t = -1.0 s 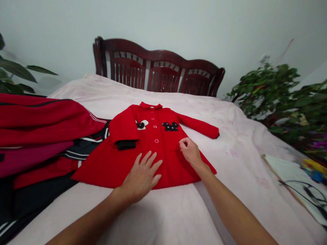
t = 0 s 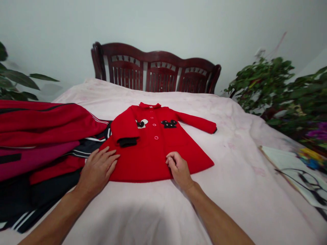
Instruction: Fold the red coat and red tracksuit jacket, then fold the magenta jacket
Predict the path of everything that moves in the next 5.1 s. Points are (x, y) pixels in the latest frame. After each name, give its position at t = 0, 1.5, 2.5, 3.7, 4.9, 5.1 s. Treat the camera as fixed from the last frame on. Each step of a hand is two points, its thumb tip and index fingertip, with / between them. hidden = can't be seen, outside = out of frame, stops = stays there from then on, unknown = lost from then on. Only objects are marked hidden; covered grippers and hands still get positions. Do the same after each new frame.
left hand: (117, 162)/(120, 155) (132, 179)/(134, 180) (109, 176)/(108, 186) (141, 185)/(147, 172) stops
right hand: (169, 158)/(167, 158) (160, 169)/(157, 171) (160, 168)/(158, 171) (156, 171)/(156, 175) (159, 167)/(157, 168) (159, 167)/(157, 169)

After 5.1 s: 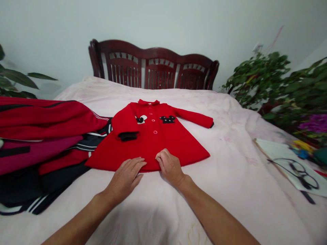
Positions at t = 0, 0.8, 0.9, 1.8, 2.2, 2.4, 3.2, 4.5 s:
left hand: (141, 173)/(146, 163) (130, 168)/(132, 156) (130, 169)/(135, 158) (118, 167)/(125, 163) (128, 156)/(134, 158) (160, 151)/(161, 140) (164, 157)/(164, 145) (128, 145)/(130, 134)
right hand: (158, 158)/(156, 160) (155, 162)/(154, 159) (154, 162)/(152, 156) (156, 160)/(152, 155) (162, 152)/(157, 148) (168, 143)/(167, 133) (169, 129)/(170, 123) (139, 126)/(134, 124)

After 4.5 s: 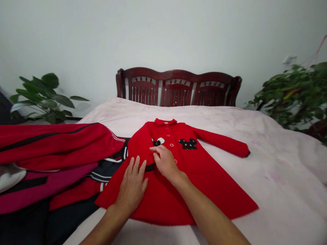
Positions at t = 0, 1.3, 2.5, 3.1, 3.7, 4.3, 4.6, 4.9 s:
left hand: (143, 177)/(146, 162) (137, 182)/(144, 169) (139, 181)/(144, 170) (139, 182)/(145, 170) (138, 181)/(145, 169) (133, 174)/(139, 164) (121, 171)/(118, 163) (132, 168)/(136, 163)
right hand: (157, 154)/(151, 150) (159, 159)/(156, 159) (152, 158)/(150, 156) (161, 155)/(160, 156) (158, 156)/(158, 160) (157, 148)/(155, 148) (173, 122)/(169, 121) (173, 112)/(170, 111)

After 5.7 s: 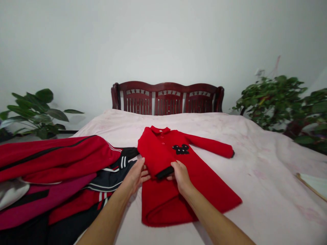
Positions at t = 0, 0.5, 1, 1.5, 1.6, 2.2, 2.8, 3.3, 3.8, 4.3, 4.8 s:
red coat: (174, 171) (174, 173) (168, 173) (168, 174) (168, 174) (167, 174) stops
left hand: (148, 160)/(150, 160) (115, 151)/(116, 146) (114, 127)/(115, 122) (157, 158)/(157, 151) (149, 163)/(149, 154) (145, 164)/(145, 156) (144, 163)/(143, 156) (144, 163)/(144, 156) (145, 168)/(144, 159) (141, 193)/(141, 178) (138, 212)/(139, 193)
right hand: (171, 164)/(171, 166) (152, 187)/(148, 174) (171, 185)/(169, 173) (183, 181)/(177, 176) (191, 164)/(188, 159) (215, 137)/(211, 138) (170, 147)/(168, 145) (158, 156)/(157, 148) (170, 172)/(168, 162) (182, 195)/(180, 179) (188, 198)/(185, 183)

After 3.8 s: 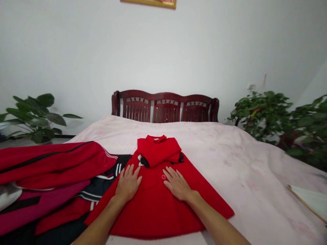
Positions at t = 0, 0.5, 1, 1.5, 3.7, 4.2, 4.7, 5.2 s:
red coat: (159, 184) (159, 184) (159, 184) (159, 184) (166, 173) (163, 179) (164, 150) (167, 181)
left hand: (140, 176)/(139, 167) (134, 203)/(135, 186) (130, 223)/(132, 203) (111, 216)/(107, 199) (140, 152)/(141, 155) (142, 157)/(141, 159) (139, 141)/(141, 136) (123, 191)/(135, 185)
right hand: (164, 181)/(163, 171) (176, 205)/(175, 188) (181, 209)/(179, 193) (192, 205)/(191, 193) (199, 151)/(193, 153) (184, 157)/(187, 156) (197, 142)/(196, 135) (214, 196)/(202, 187)

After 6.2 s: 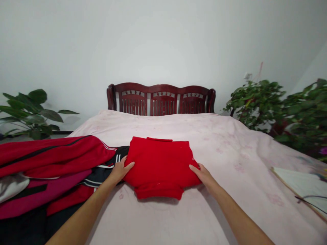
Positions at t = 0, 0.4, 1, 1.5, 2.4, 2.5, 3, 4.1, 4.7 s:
red coat: (161, 166) (163, 159) (162, 187) (161, 187) (161, 187) (161, 188) (161, 189) (170, 169) (170, 169)
right hand: (190, 164)/(192, 161) (194, 153)/(190, 154) (203, 184)/(200, 176) (175, 222)/(174, 213) (172, 198)/(170, 204) (180, 196)/(174, 201) (212, 195)/(204, 182) (207, 148)/(205, 146) (199, 151)/(196, 153)

